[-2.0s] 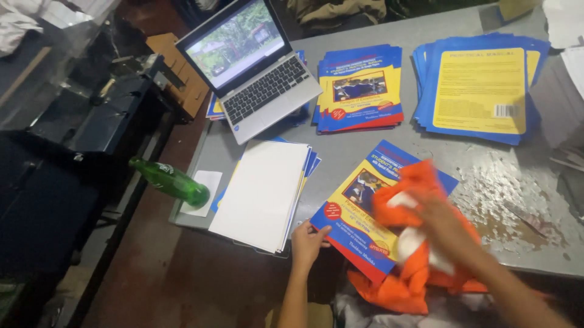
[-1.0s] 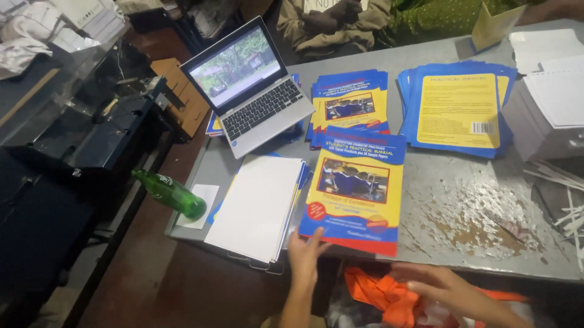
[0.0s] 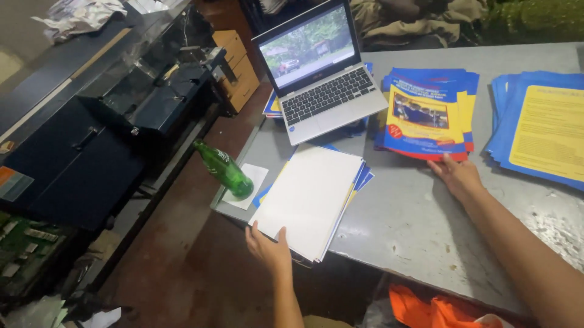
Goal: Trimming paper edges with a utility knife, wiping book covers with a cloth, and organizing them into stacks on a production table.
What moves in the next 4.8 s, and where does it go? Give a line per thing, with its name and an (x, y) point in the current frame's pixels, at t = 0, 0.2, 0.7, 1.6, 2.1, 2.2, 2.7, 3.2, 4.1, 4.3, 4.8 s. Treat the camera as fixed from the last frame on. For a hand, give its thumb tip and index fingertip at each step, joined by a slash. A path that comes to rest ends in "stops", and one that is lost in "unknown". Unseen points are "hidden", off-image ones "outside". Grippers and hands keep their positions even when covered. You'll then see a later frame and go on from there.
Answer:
blue, yellow and red front cover: (422, 117) (438, 114) (427, 112) (427, 112) (435, 108) (432, 110) (433, 113) hidden hidden hidden hidden
stack of blue, yellow and red front covers: (443, 96) (443, 96) (443, 96) (441, 104) (453, 99) (449, 102) (443, 109) (492, 258) (531, 267) (533, 274) (566, 286)
left hand: (284, 229)/(258, 223) (289, 228)/(255, 227) (282, 221)/(274, 216) (391, 139)/(367, 129) (386, 125)/(378, 124) (401, 134)/(392, 134) (422, 147)/(414, 141) (378, 287)/(379, 272) (402, 253)/(402, 250) (400, 261)/(390, 237) (408, 254)/(395, 237)
right hand: (446, 153)/(445, 149) (451, 151)/(455, 145) (453, 153)/(449, 163) (428, 167)/(456, 145) (431, 161)/(469, 140) (437, 157)/(471, 139) (528, 162)/(541, 147) unknown

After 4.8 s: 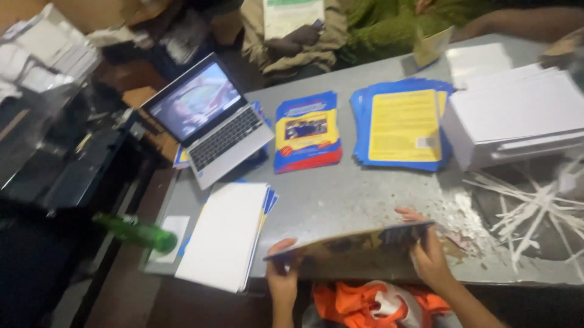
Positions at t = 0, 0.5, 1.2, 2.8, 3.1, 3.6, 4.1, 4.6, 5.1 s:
stack of blue, yellow and red front covers: (351, 250) (354, 238) (379, 213) (385, 231) (377, 232) (330, 251) (321, 268) (354, 301) (366, 245)
stack of blue, yellow and red front covers: (308, 131) (308, 131) (308, 131) (308, 179) (309, 232) hidden hidden hidden hidden
left hand: (302, 257)/(289, 245) (293, 261)/(292, 253) (339, 262)/(335, 252) (304, 212)/(288, 202) (306, 278)/(301, 260) (272, 314)/(292, 292) (287, 310)/(285, 304) outside/(286, 310) (311, 257)/(300, 247)
right hand: (411, 235)/(404, 217) (415, 238)/(415, 236) (399, 241)/(406, 223) (433, 265)/(430, 242) (424, 245)/(415, 214) (358, 255)/(362, 234) (421, 263)/(404, 296) (416, 289)/(416, 261) (435, 246)/(439, 238)

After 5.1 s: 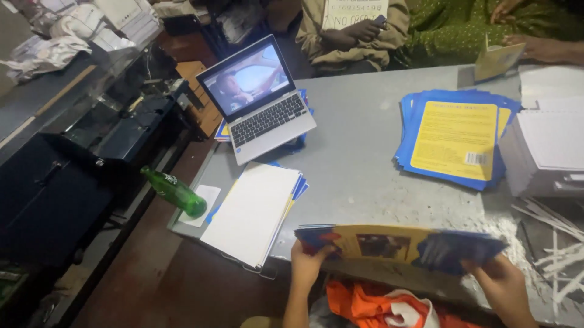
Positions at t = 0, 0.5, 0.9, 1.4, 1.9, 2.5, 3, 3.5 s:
stack of blue, yellow and red front covers: (392, 247) (395, 246) (390, 245) (380, 257) (385, 255) (382, 251) (364, 250) (344, 200)
left hand: (335, 246)/(325, 235) (325, 242)/(322, 236) (325, 249)/(316, 240) (320, 252)/(310, 242) (318, 260)/(309, 241) (311, 262)/(313, 257) (305, 269)/(305, 256) (323, 237)/(318, 232)
right hand: (466, 264)/(471, 257) (466, 251)/(464, 242) (471, 253)/(498, 220) (383, 254)/(380, 220) (454, 268)/(460, 251) (449, 262)/(451, 262) (431, 230)/(417, 230) (444, 252)/(430, 251)

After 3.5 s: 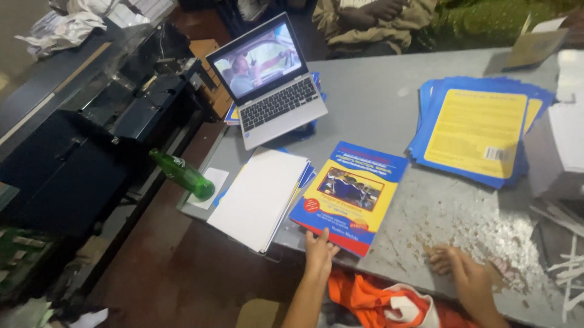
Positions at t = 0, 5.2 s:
stack of blue, yellow and red front covers: (349, 193) (354, 112)
stack of yellow and blue back covers: (476, 130) (373, 265)
left hand: (326, 229)/(321, 223) (310, 261)/(314, 254)
right hand: (449, 254)/(434, 251) (476, 273)/(445, 275)

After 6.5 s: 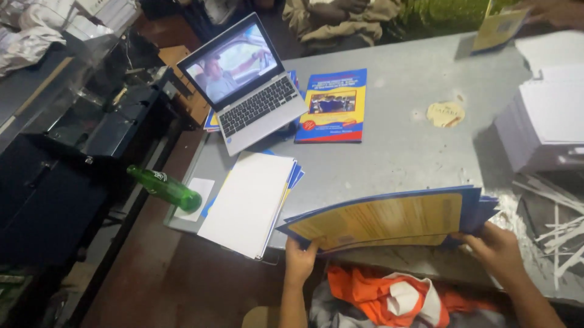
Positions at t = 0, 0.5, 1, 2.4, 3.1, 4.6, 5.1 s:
stack of yellow and blue back covers: (385, 220) (394, 227) (396, 229) (388, 226) stops
left hand: (322, 237)/(311, 225) (327, 242)/(311, 227) (323, 231)/(309, 220) (326, 234)/(302, 210) (330, 233)/(312, 213) (295, 217)/(311, 215) (296, 227)/(300, 202)
right hand: (456, 240)/(461, 232) (461, 247)/(466, 224) (450, 233)/(459, 228) (410, 237)/(408, 200) (470, 237)/(486, 200) (468, 214)/(453, 196) (466, 221)/(454, 196)

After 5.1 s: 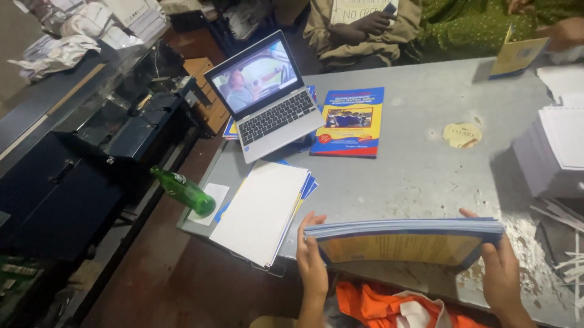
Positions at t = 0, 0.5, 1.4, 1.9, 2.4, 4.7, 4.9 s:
stack of yellow and blue back covers: (401, 240) (409, 238) (399, 248) (393, 238) (388, 278) (448, 120) (450, 122)
left hand: (309, 237)/(313, 213) (302, 240)/(298, 217) (330, 252)/(332, 240) (322, 253)/(321, 244) (318, 301)/(316, 276) (439, 152)/(449, 169) (443, 174)/(444, 181)
right hand: (482, 241)/(470, 216) (501, 246)/(488, 212) (468, 266)/(464, 253) (467, 251)/(461, 232) (445, 263)/(432, 258) (434, 284)/(426, 292) (439, 293)/(432, 290)

